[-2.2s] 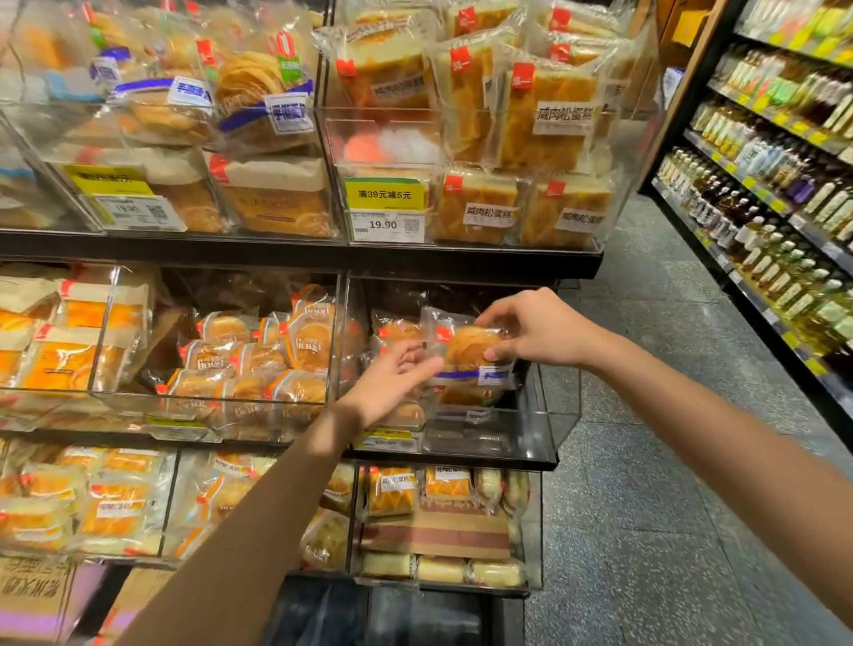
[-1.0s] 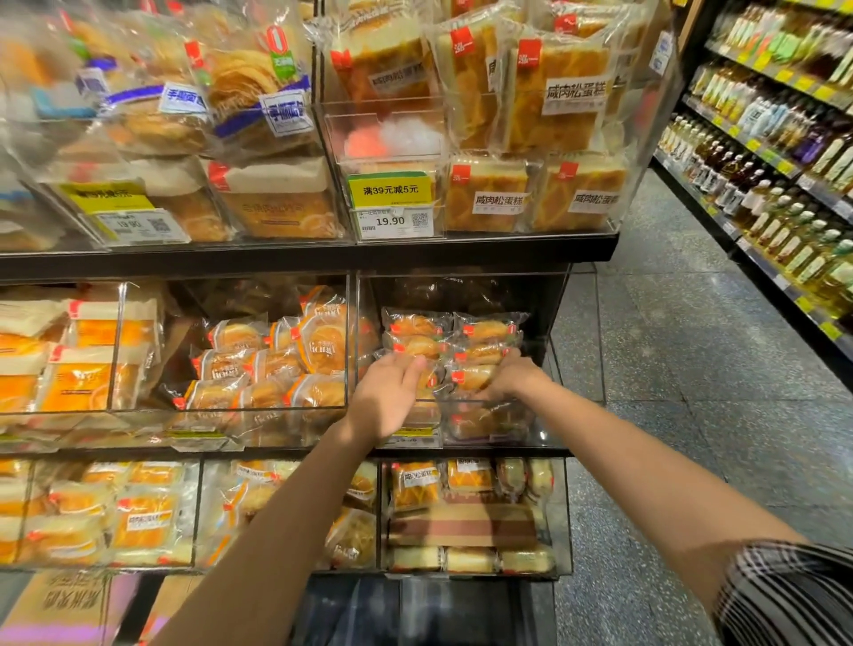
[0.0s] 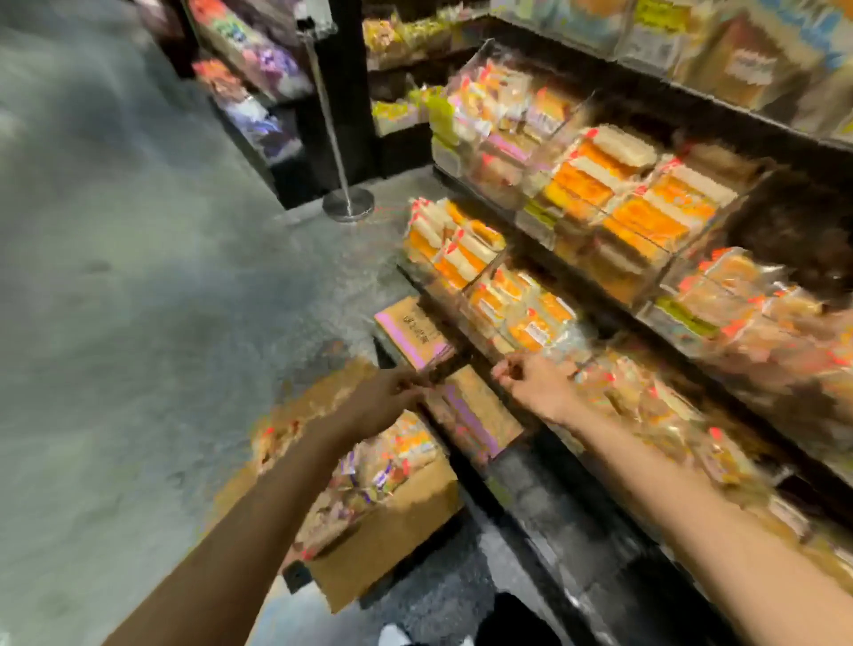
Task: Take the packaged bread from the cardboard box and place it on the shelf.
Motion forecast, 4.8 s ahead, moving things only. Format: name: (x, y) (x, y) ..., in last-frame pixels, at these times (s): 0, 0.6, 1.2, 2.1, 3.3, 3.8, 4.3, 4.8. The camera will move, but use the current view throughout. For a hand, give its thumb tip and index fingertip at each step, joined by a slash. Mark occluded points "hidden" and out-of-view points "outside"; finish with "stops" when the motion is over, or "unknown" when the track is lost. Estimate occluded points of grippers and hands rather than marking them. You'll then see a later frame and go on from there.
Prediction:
round bread in clear blue-striped wrapper: hidden (340, 472) (340, 472) (318, 477) (296, 447) (380, 354) (689, 319) outside
round bread in clear blue-striped wrapper: hidden (321, 431) (321, 431) (322, 432) (349, 406) (454, 345) outside outside
left hand: (428, 396)/(434, 397) (269, 474)/(280, 460) (311, 469)/(316, 455) (314, 461)/(302, 468) (288, 438)/(280, 448) (373, 363)/(375, 361) (696, 313)/(694, 313) outside
right hand: (503, 381)/(498, 387) (367, 438)/(367, 439) (339, 399)/(353, 392) (333, 422)/(338, 425) (353, 402)/(358, 389) (451, 336)/(459, 316) outside outside

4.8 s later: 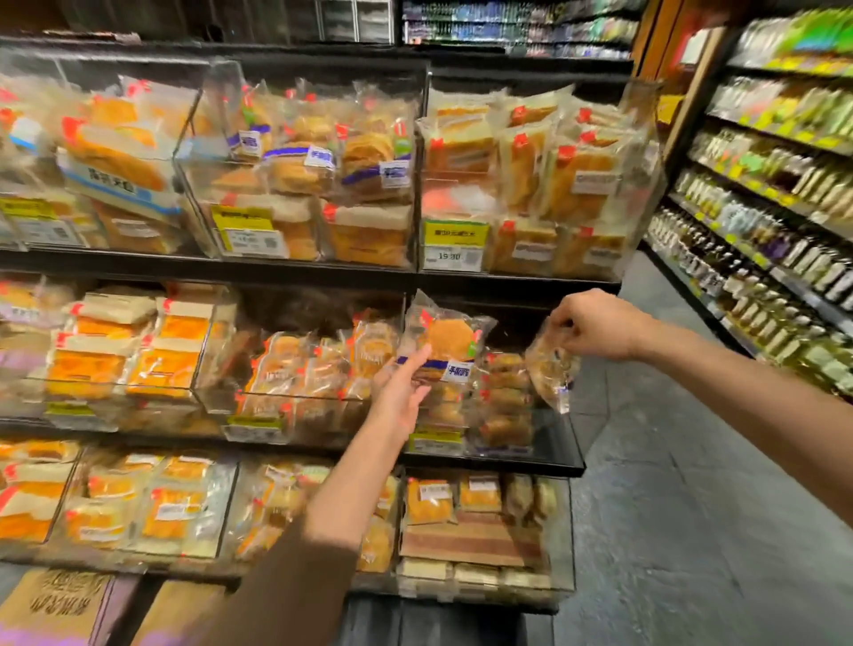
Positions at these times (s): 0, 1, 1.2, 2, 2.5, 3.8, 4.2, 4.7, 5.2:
round bread in clear blue-striped wrapper: (444, 344) (468, 334) (470, 336) (459, 393) (456, 390) hidden hidden hidden hidden
round bread in clear blue-striped wrapper: (550, 365) (549, 388) (550, 381) (570, 380) (562, 390) hidden hidden hidden hidden
left hand: (430, 349)/(420, 350) (461, 341)/(452, 332) (465, 343)/(453, 333) (517, 381)/(497, 417) (507, 369)/(509, 409) outside outside outside outside
right hand: (554, 335)/(548, 334) (552, 370)/(546, 368) (549, 365)/(540, 353) (576, 368)/(562, 363) (566, 379)/(567, 387) (140, 537)/(137, 559) outside outside outside

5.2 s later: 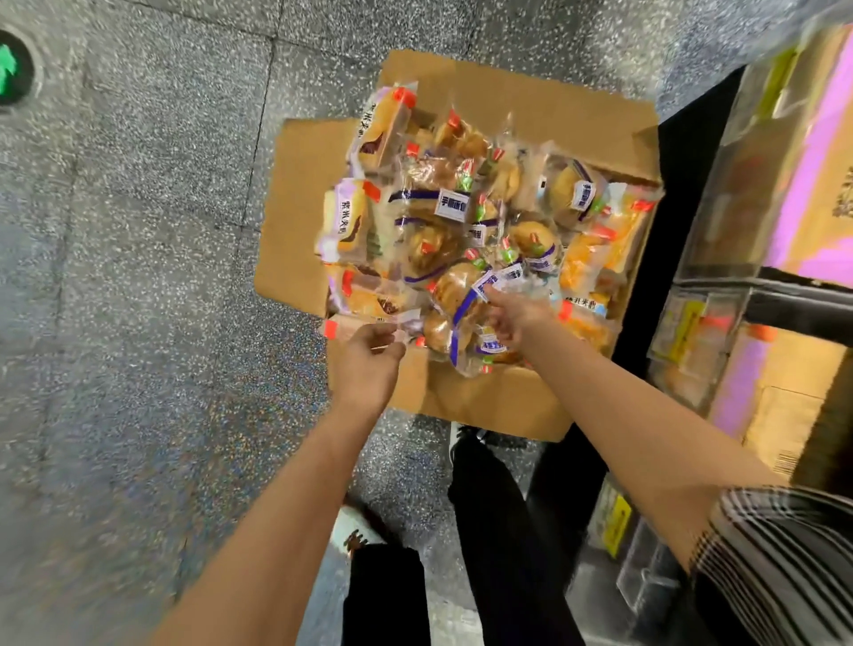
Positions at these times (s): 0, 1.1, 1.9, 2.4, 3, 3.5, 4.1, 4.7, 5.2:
round bread in clear blue-striped wrapper: (462, 290) (394, 374) hidden hidden hidden hidden hidden hidden hidden
round bread in clear blue-striped wrapper: (493, 336) (501, 330) (795, 543) hidden hidden hidden hidden hidden hidden
left hand: (399, 341)/(396, 328) (408, 370)/(375, 355) unknown
right hand: (480, 291)/(493, 305) (507, 343)/(528, 334) (829, 627)/outside unknown

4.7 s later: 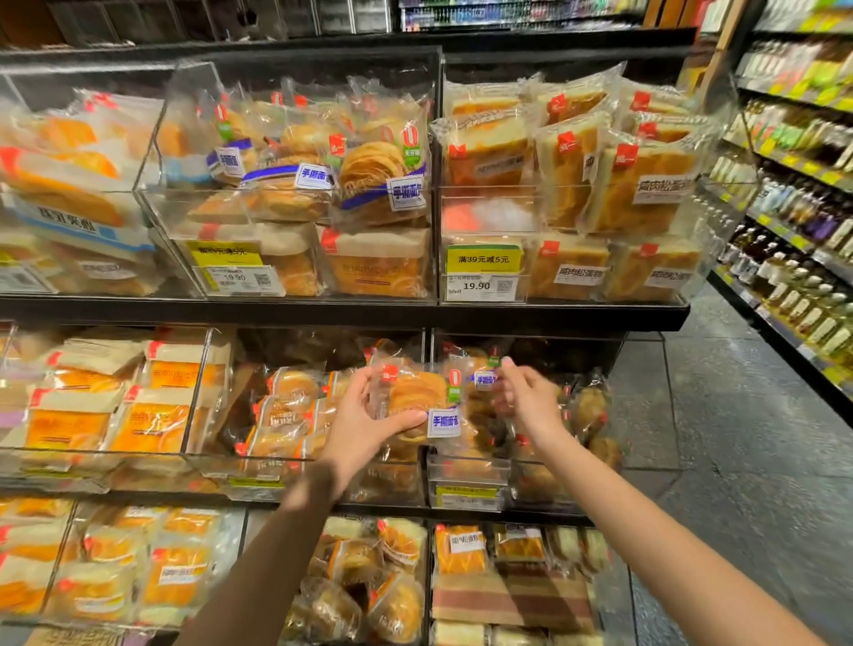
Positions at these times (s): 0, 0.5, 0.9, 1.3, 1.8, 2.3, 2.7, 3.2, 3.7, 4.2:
round bread in clear blue-striped wrapper: (420, 400) (548, 383) (533, 373) (544, 373) stops
left hand: (426, 420)/(398, 368) (454, 398)/(452, 359) (447, 408)/(454, 370) (406, 430)/(424, 404) outside unknown
right hand: (497, 361)/(492, 376) (549, 391)/(568, 390) (533, 371)/(577, 363) (505, 368)/(516, 372) outside outside outside outside outside outside

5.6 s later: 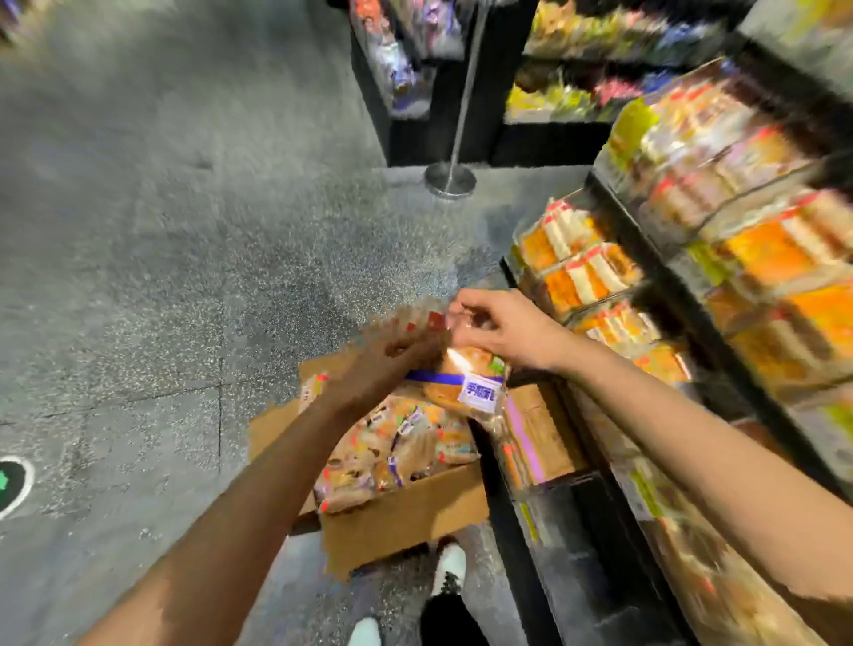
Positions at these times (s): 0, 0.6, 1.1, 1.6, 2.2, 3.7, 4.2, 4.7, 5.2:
round bread in clear blue-striped wrapper: (411, 340) outside outside outside outside outside stops
round bread in clear blue-striped wrapper: (464, 372) outside outside outside hidden outside stops
left hand: (446, 333)/(445, 364) outside outside outside outside outside (445, 407)/(451, 401) (334, 432)/(342, 423) (346, 446)/(349, 436)
right hand: (442, 342)/(460, 332) outside outside outside outside outside (546, 436)/(539, 434) (427, 450)/(427, 452) (392, 461)/(396, 470)

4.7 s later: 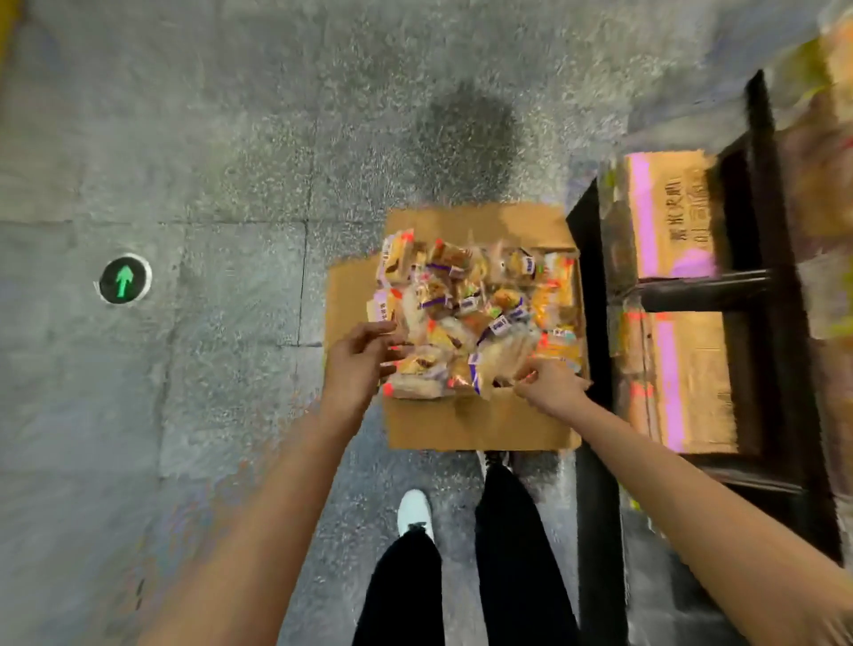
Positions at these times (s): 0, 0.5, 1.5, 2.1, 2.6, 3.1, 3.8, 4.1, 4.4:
round bread in clear blue-striped wrapper: (467, 374) (464, 370) (423, 333) (409, 336) (436, 318) outside hidden hidden hidden
round bread in clear blue-striped wrapper: (468, 296) (468, 296) (468, 296) (470, 295) (543, 317) outside hidden hidden hidden
left hand: (384, 341)/(396, 330) (412, 344)/(417, 333) (431, 328)/(410, 333) (415, 338)/(397, 337) (443, 319)/(417, 304) outside unknown
right hand: (517, 386)/(517, 387) (470, 368)/(473, 377) (467, 320)/(476, 312) (479, 298)/(488, 298) (565, 322)/(584, 325) outside unknown

